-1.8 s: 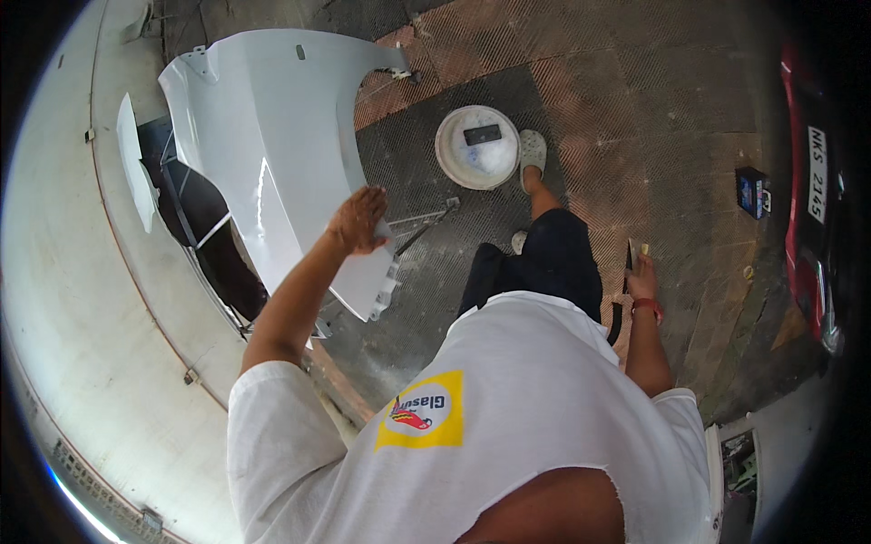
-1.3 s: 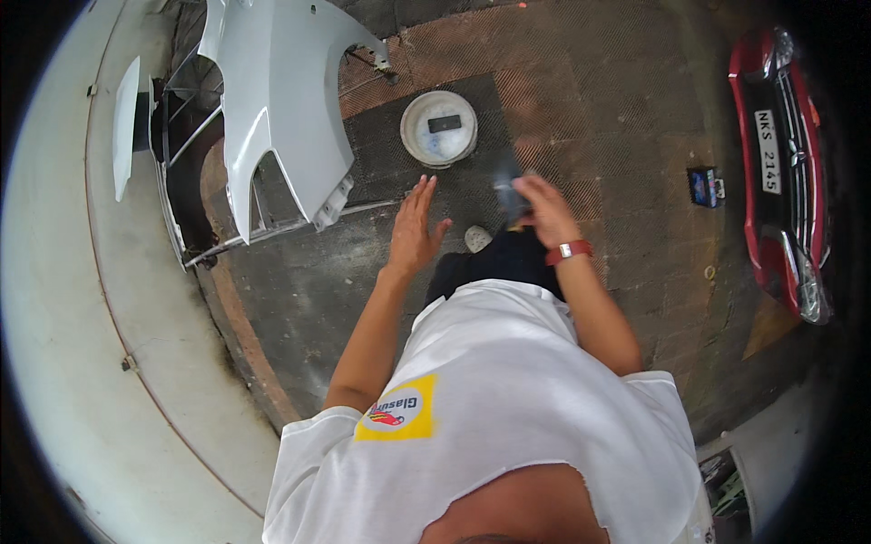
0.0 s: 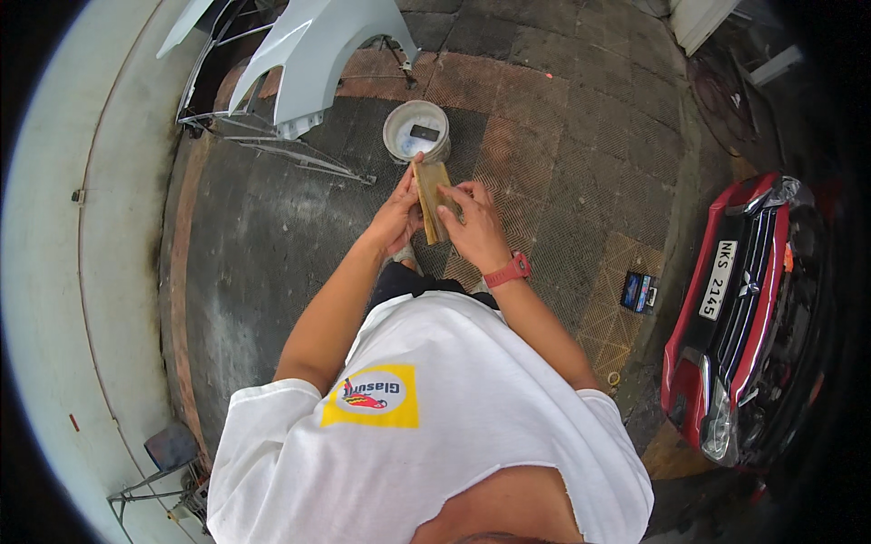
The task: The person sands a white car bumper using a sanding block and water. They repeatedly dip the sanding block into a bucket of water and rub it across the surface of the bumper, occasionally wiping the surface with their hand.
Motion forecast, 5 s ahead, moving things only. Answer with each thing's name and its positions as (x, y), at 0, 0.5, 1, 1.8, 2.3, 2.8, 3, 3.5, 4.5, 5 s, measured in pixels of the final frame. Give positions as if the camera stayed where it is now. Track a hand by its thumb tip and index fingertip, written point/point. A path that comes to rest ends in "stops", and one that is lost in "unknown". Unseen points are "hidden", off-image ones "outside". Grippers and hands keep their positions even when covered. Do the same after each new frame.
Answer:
sanding block with yellow sandpaper: (433, 197) (341, 161) (306, 116) (418, 131) (429, 150) (413, 138) (415, 114) (374, 45) (356, 47) (373, 40)
left hand: (417, 179)/(420, 154) (328, 150)/(334, 131) (298, 115)/(299, 106) (289, 25)/(271, 32) (227, 68)/(212, 76) (227, 60)/(211, 65) (256, 47)/(241, 53) (299, 24)/(283, 31) (303, 21)/(287, 28) (303, 20)/(289, 26)
right hand: (443, 208)/(447, 186) (339, 172)/(350, 148) (294, 139)/(311, 117) (413, 135)/(426, 132) (427, 155)/(430, 154) (421, 141)/(422, 137) (426, 117)/(422, 112) (372, 55)/(379, 46) (350, 50)/(363, 46) (364, 38)/(377, 38)

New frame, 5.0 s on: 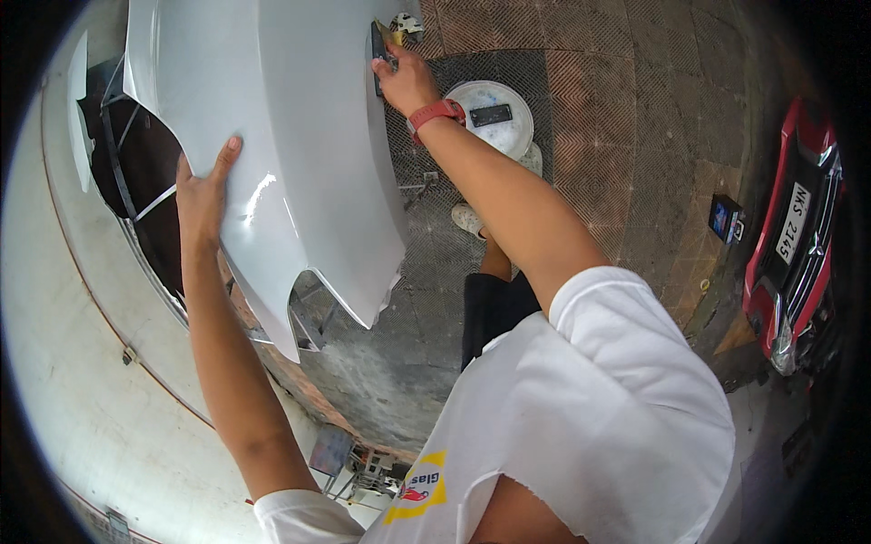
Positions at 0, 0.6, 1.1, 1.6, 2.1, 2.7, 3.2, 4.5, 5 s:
sanding block with yellow sandpaper: (382, 54) (371, 43) (382, 34) (363, 77) (375, 89) (381, 120) (385, 155) (383, 72) (389, 36)
right hand: (368, 62)/(384, 44) (357, 60)/(377, 36) (364, 41)/(385, 25) (356, 95)/(370, 64) (368, 112)/(383, 80) (376, 142)/(384, 106) (381, 173)/(387, 135) (375, 97)/(387, 77) (376, 64)/(388, 43)

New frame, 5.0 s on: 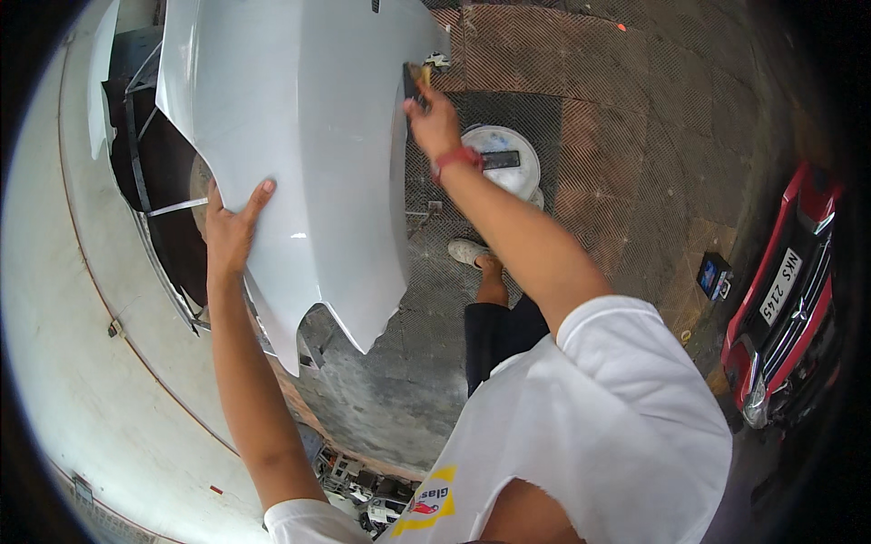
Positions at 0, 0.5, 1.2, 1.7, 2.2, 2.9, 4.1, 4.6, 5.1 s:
sanding block with yellow sandpaper: (416, 84) (408, 97) (413, 134) (412, 151) (388, 199) (388, 227) (544, 240) (542, 196) (495, 155)
left hand: (274, 184)/(240, 174) (274, 184)/(237, 177) (278, 181)/(250, 177) (279, 174)/(251, 163) (272, 167)/(243, 151) (275, 165)/(248, 149) (537, 254)/(497, 224) (601, 188)/(596, 191) (532, 196)/(527, 215)
right hand: (401, 111)/(415, 90) (395, 116)/(410, 95) (398, 157)/(412, 126) (401, 175)/(414, 145) (376, 234)/(394, 196) (378, 248)/(396, 214) (529, 215)/(530, 225) (568, 220)/(558, 189) (509, 159)/(501, 144)

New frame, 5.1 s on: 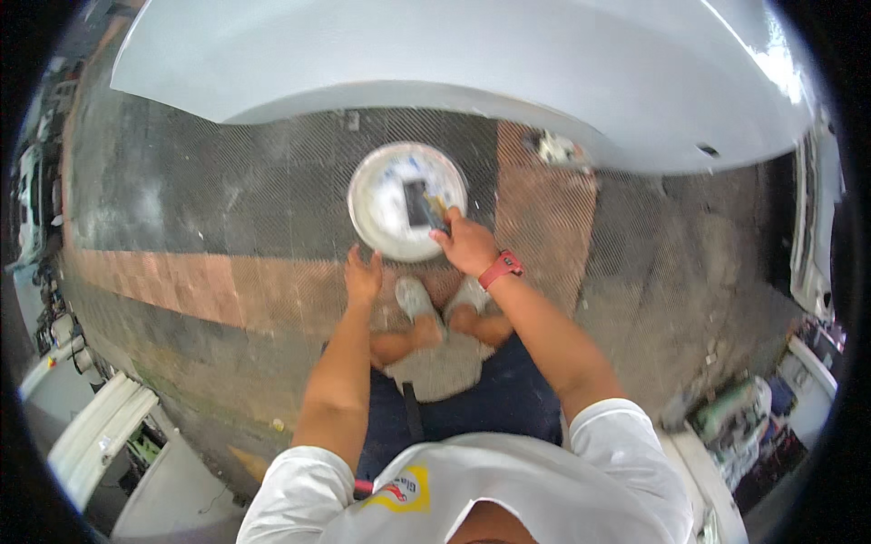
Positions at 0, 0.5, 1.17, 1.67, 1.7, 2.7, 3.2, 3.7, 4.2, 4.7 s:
sanding block with yellow sandpaper: (435, 214) (422, 189) (432, 178) (434, 196) (437, 188) (338, 31) (502, 65) (355, 46) (367, 56) (380, 67)
white plastic bucket: (407, 201) (410, 202) (436, 201) stops
left hand: (379, 251)/(353, 244) (370, 206)/(349, 192) (396, 174)/(399, 145) (407, 155)/(395, 136) (405, 154)/(392, 136) (202, 48)/(215, 21) (202, 49)/(220, 20) (206, 39)/(220, 17) (198, 48)/(215, 17) (207, 42)/(220, 14)
right hand: (431, 233)/(449, 221) (428, 207)/(436, 189) (438, 188)/(443, 184) (449, 188)/(443, 178) (451, 186)/(444, 176) (406, 45)/(320, 52) (567, 88)/(478, 88) (457, 67)/(344, 62) (347, 50)/(284, 36) (439, 71)/(362, 47)

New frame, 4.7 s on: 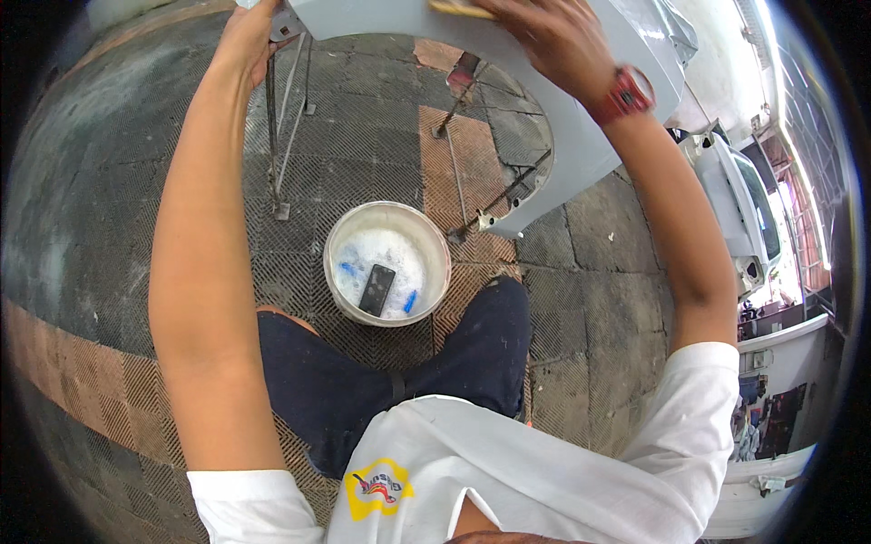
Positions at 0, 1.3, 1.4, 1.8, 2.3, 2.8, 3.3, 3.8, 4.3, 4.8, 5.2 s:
sanding block with yellow sandpaper: (463, 7) outside outside outside (482, 17) (488, 18) (494, 20) (499, 21) (471, 23) (417, 6) (408, 9)
right hand: (501, 18)/outside outside outside (468, 5)/outside (515, 24)/outside (513, 8)/outside outside (516, 27)/outside (518, 44)/(481, 2) (463, 21)/outside (454, 31)/outside

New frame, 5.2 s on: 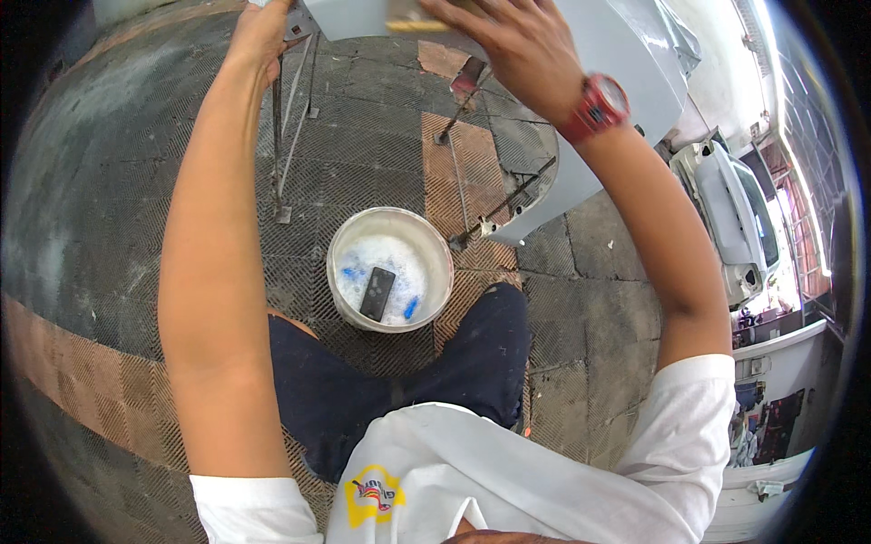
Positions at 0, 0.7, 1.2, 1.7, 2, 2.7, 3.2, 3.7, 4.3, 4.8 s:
sanding block with yellow sandpaper: (419, 15) (423, 15) (449, 18) (489, 18) (490, 27) (477, 22) (468, 18) (436, 13) outside (353, 4)
right hand: (463, 39)/outside (484, 23)/outside (510, 20)/outside (508, 17)/outside (535, 41)/(495, 3) (528, 12)/outside (516, 41)/outside (467, 55)/outside outside outside

